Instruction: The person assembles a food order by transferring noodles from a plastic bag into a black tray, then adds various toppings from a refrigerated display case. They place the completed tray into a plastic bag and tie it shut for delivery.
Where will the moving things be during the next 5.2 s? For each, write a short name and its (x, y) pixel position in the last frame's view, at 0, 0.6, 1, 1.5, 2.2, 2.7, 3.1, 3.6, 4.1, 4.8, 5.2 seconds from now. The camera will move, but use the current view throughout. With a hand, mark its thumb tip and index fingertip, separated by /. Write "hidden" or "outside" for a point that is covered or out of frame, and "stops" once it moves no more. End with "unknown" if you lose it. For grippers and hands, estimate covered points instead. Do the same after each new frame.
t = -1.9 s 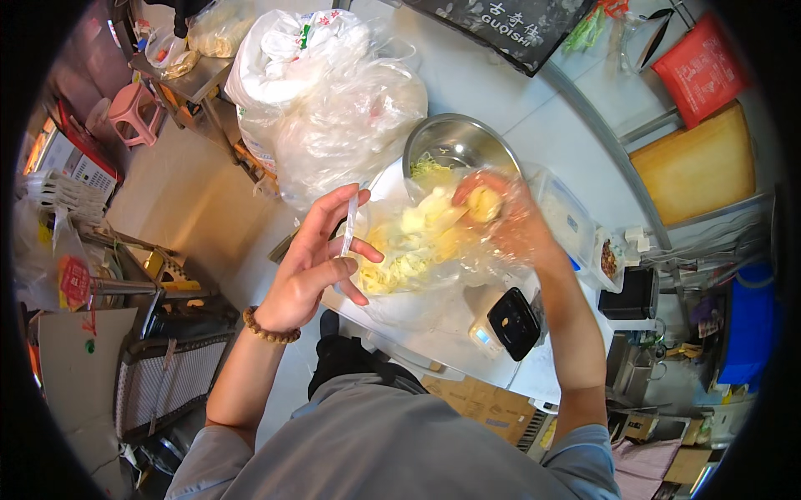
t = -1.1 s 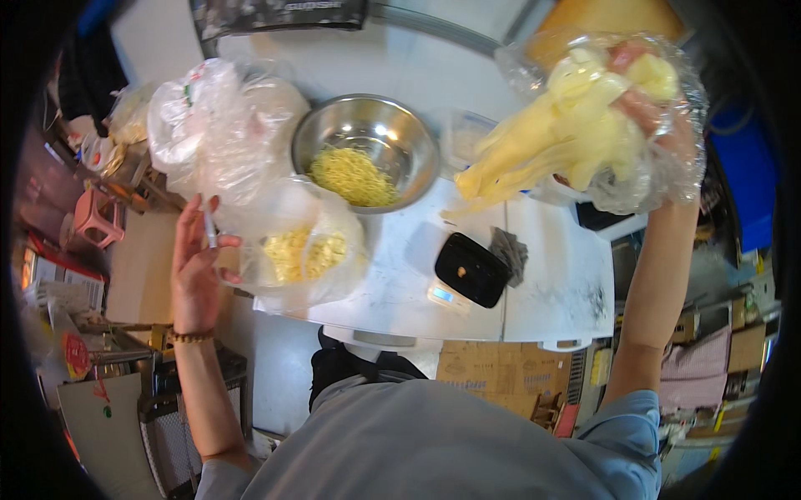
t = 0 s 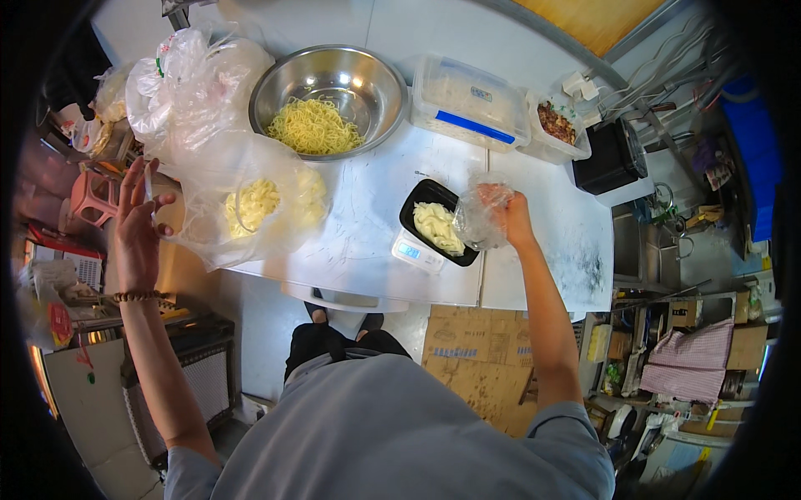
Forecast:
small bunch of flat pale noodles: hidden hidden hidden (245, 183) (323, 16) (446, 194) (441, 224) (441, 224) hidden hidden hidden
few strands of flat noodles: hidden hidden hidden hidden hidden hidden hidden hidden hidden (507, 185) (506, 168)
crinkled clear plastic glove: (483, 215) (278, 151) (290, 211) (275, 192) outside (478, 202) (485, 227) (496, 205) (463, 230) (548, 200) (573, 172)
left hand: (147, 202)/(142, 160) (148, 207)/(146, 152) (139, 240)/(135, 178) (135, 212)/(136, 155) (136, 199)/(139, 148) (137, 198)/(134, 151) (142, 194)/(138, 147) (135, 191)/(132, 152) (134, 191)/(133, 150) (135, 196)/(133, 151) (135, 201)/(134, 153)
right hand: (484, 198)/(482, 191) (264, 157)/(253, 144) (274, 209)/(275, 208) (262, 182)/(253, 169) outside (475, 181)/(471, 167) (488, 213)/(488, 214) (494, 187)/(487, 184) (445, 230)/(447, 218) (542, 180)/(552, 168) (561, 147)/(573, 134)

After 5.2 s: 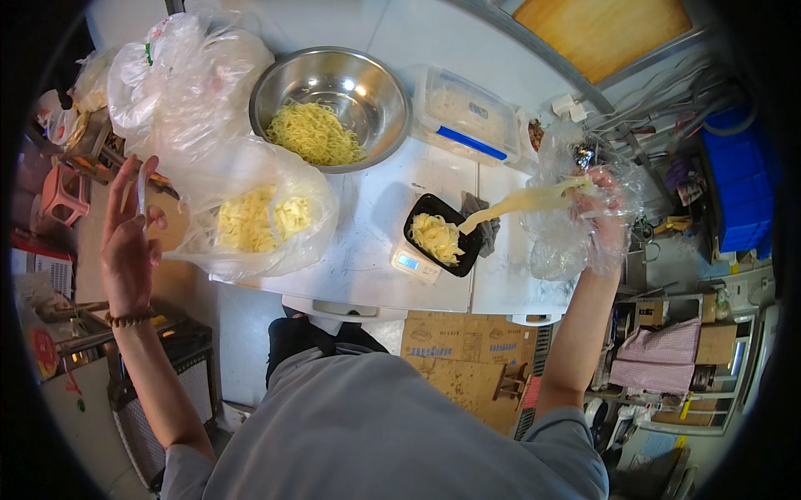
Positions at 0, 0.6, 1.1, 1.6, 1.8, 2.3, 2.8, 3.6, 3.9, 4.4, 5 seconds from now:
black plastic takeout tray: (443, 235) (443, 235) (443, 235) (441, 240) (448, 223) (84, 104) (28, 174) hidden hidden hidden hidden
handful of flat pale noodles: (437, 237) (437, 237) (437, 237) (435, 242) (442, 226) (105, 108) (30, 177) (26, 311) hidden hidden hidden
few strands of flat noodles: (526, 201) (257, 191) hidden hidden hidden hidden hidden hidden hidden hidden hidden
crinkled clear plastic glove: (582, 210) (286, 197) (345, 124) (345, 124) (345, 124) hidden hidden hidden hidden hidden hidden
left hand: (140, 219)/(133, 156) (157, 224)/(153, 149) (156, 234)/(138, 178) (246, 309)/(246, 283) (264, 355)/(259, 329) (176, 381)/(168, 370) (170, 360)/(174, 361) (85, 254)/(93, 256) (65, 304)/(72, 305) (75, 401)/(81, 402) (100, 457)/(105, 455)
right hand: (576, 190)/(585, 178) (276, 186)/(268, 176) (408, 110)/(415, 95) (469, 270)/(470, 260) (490, 254)/(488, 236) (168, 54)/(166, 55) (35, 139)/(37, 134) unknown

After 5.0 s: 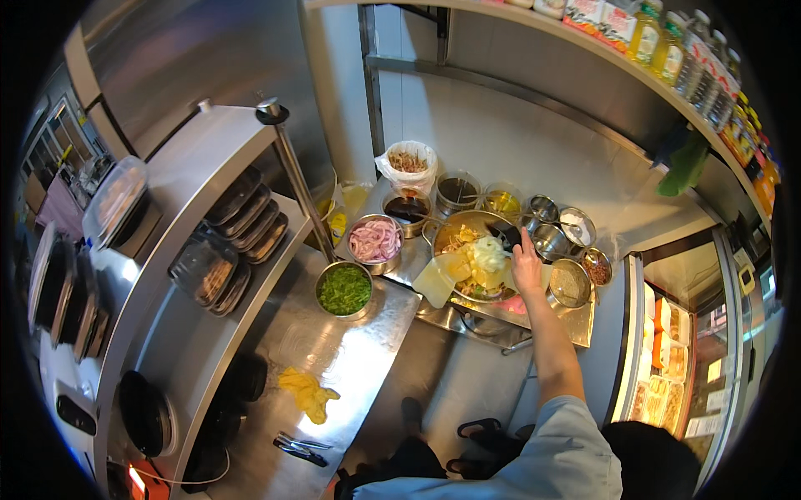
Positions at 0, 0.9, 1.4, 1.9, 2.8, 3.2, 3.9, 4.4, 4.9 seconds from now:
black plastic takeout tray: (507, 240) (470, 288) (425, 358) (334, 418) (259, 490) (261, 485) (284, 430) (316, 366) (334, 347)
yellow cloth: (308, 392) (306, 383) (287, 409) (274, 406) (274, 406) (280, 408) (298, 338) (373, 373) (311, 392)
clear plastic lid: (323, 350) (323, 350) (323, 350) (323, 350) (275, 446) (268, 438) (247, 415) stops
left hand: (302, 450)/(300, 446) (325, 409)/(314, 387) (295, 432)/(288, 417) (297, 428)/(298, 426) outside outside (267, 467)/(261, 465) (283, 389)/(277, 387) (271, 406)/(274, 405)
right hand: (517, 254)/(520, 254) (495, 309)/(499, 316) (449, 382)/(455, 388) (372, 419)/(386, 425) (326, 440)/(329, 442) (299, 420)/(285, 408) (305, 352)/(297, 339) (367, 398)/(359, 384) (318, 400)/(317, 396)

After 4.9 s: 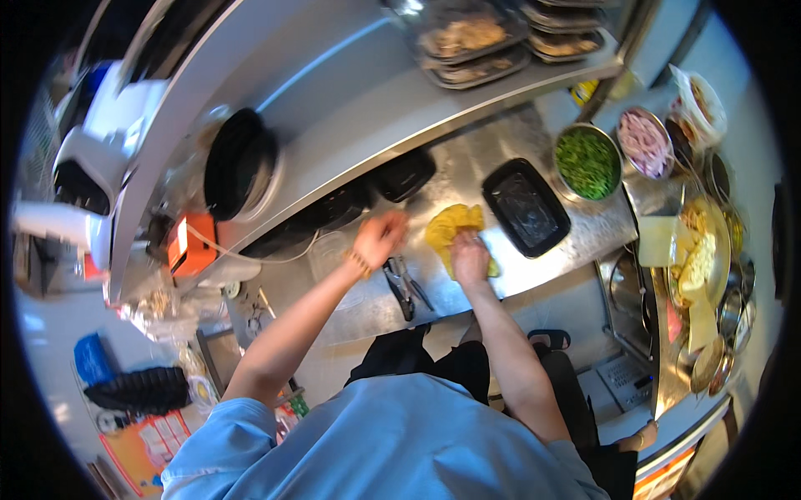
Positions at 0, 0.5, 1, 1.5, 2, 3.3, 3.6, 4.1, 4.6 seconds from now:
clear plastic lid: (332, 256) (332, 256) (268, 342) (231, 431) (218, 357) (237, 304) (257, 344) (232, 306) (249, 329)
gray cloth: (254, 319) (254, 319) (254, 319) (258, 327) (233, 340) (270, 325) (247, 321) (256, 308) (257, 312)
left hand: (405, 225)/(407, 225) (301, 358)/(302, 355) (267, 363)/(272, 354) (243, 424)/(249, 425) (206, 353)/(208, 352) (223, 326)/(238, 328) (236, 335)/(244, 340) (214, 327)/(229, 328) (223, 336)/(233, 338)
right hand: (455, 246)/(457, 241) (375, 290)/(386, 288) (287, 361)/(289, 359) (256, 327)/(255, 321) (227, 336)/(221, 327) (252, 335)/(251, 324) (219, 321)/(211, 314) (238, 326)/(236, 313) (231, 324)/(222, 312)

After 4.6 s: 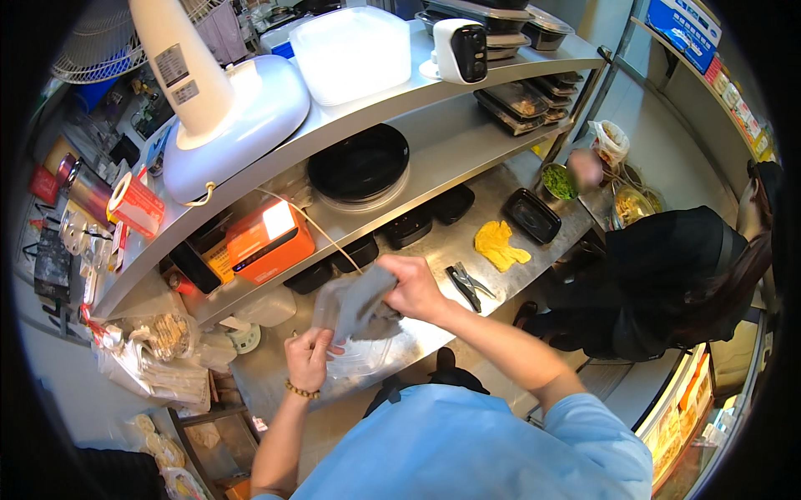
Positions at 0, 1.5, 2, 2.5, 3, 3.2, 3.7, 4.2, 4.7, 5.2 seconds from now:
clear plastic lid: (350, 327) (319, 53) hidden hidden hidden hidden hidden hidden hidden hidden
gray cloth: (363, 304) (418, 283) (418, 283) hidden hidden hidden hidden hidden hidden hidden
white paper order receipt: hidden hidden hidden (728, 417) (728, 417) (728, 417) (728, 417) (682, 375) (682, 405) (679, 437)
left hand: (332, 329)/(336, 337) (269, 38)/(263, 24) (437, 283)/(428, 254) (423, 297)/(423, 282) (506, 345)/(508, 333) (571, 367)/(573, 362) (716, 407)/(715, 406) (675, 376)/(675, 374) (683, 425)/(669, 441) (673, 435)/(661, 450)
right hand: (372, 293)/(369, 274) (484, 324)/(483, 320) (515, 402)/(517, 402) (524, 496)/(525, 496) (608, 485)/(609, 486) (612, 499)/outside (614, 489)/(614, 493) (617, 473)/(615, 476) (682, 420)/(687, 426) (673, 444)/(672, 446)

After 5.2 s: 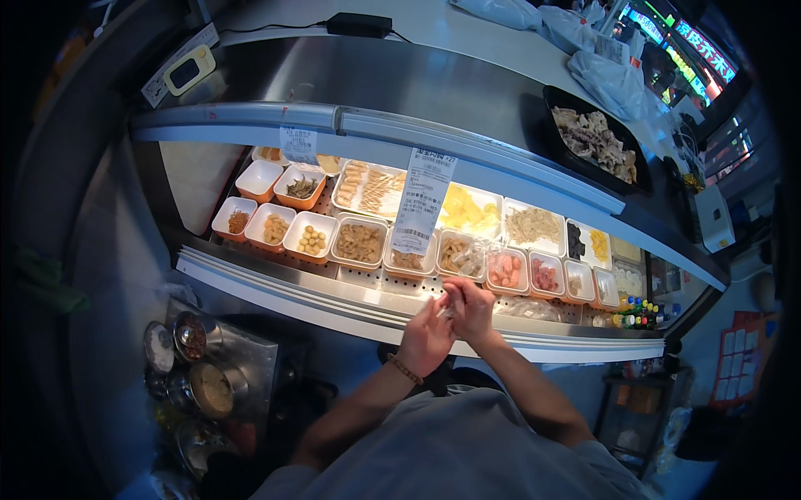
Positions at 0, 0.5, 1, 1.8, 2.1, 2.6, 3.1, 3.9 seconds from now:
clear disposable plastic glove: (528, 310) (528, 310) (528, 310) (528, 310) (528, 310) (528, 310) (460, 252) (494, 274)
left hand: (429, 296)/(456, 293) (445, 319)/(453, 312) (450, 327)/(453, 321) (588, 334)/(574, 330) (580, 345)/(572, 342) (547, 371)/(538, 365) (428, 386)/(422, 377) (524, 313)/(525, 306)
right hand: (447, 287)/(448, 283) (487, 311)/(485, 312) (601, 342)/(598, 334) (716, 352)/(715, 349) (693, 333)/(692, 326) (596, 325)/(592, 324) (482, 228)/(490, 220) (521, 302)/(506, 301)

